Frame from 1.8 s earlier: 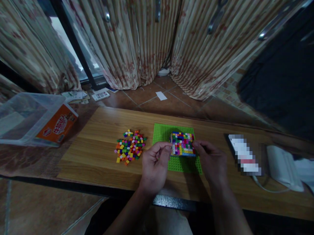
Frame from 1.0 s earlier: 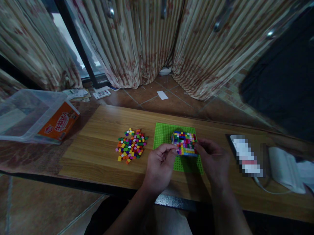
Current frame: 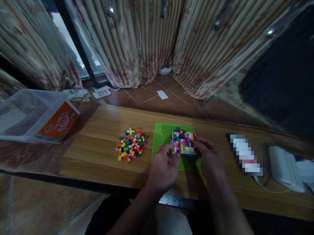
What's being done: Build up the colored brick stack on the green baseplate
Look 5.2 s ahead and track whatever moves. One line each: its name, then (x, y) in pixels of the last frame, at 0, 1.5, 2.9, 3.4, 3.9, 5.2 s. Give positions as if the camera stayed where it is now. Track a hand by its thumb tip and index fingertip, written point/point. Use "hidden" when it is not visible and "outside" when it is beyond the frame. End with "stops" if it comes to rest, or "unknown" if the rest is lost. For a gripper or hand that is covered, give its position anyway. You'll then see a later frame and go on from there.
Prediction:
left hand: (178, 154)/(177, 147) (173, 160)/(181, 147) unknown
right hand: (193, 142)/(195, 139) (158, 153)/(155, 154) unknown

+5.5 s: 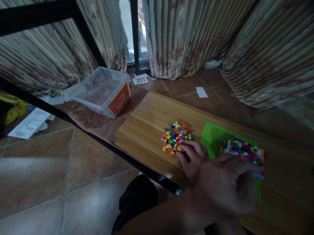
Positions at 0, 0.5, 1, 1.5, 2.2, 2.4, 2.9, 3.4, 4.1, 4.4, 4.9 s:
small yellow brick: (179, 148) (179, 148) (179, 148) (179, 148) hidden hidden hidden hidden hidden (219, 146) (240, 156)
left hand: (250, 177)/(269, 176) (248, 178)/(265, 171) (250, 178)/(270, 175) (249, 177)/(269, 176) (246, 175)/(263, 172) (247, 175)/(265, 173) (247, 176)/(263, 175) (247, 178)/(264, 176) (216, 141)/(222, 136) (225, 143)/(219, 143) (251, 158)/(244, 155)
right hand: (178, 151)/(178, 147) (181, 151)/(181, 150) (184, 151)/(181, 149) (179, 149)/(177, 145) (180, 149)/(176, 146) (179, 150)/(175, 146) (183, 149)/(177, 147) (181, 150)/(176, 150) (204, 148)/(200, 138) (220, 152)/(220, 141) (242, 160)/(238, 157)

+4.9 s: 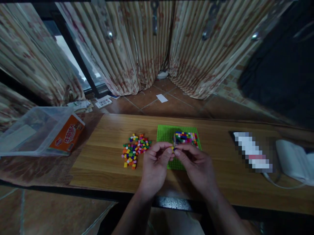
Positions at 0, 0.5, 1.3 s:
small yellow brick: (173, 149) (187, 157) (180, 152)
small dark blue brick: (175, 149) (195, 156) (196, 143)
left hand: (175, 148)/(173, 147) (191, 154)/(189, 153) (187, 150)/(183, 150)
right hand: (175, 151)/(174, 149) (197, 153)/(193, 153) (197, 141)/(196, 139)

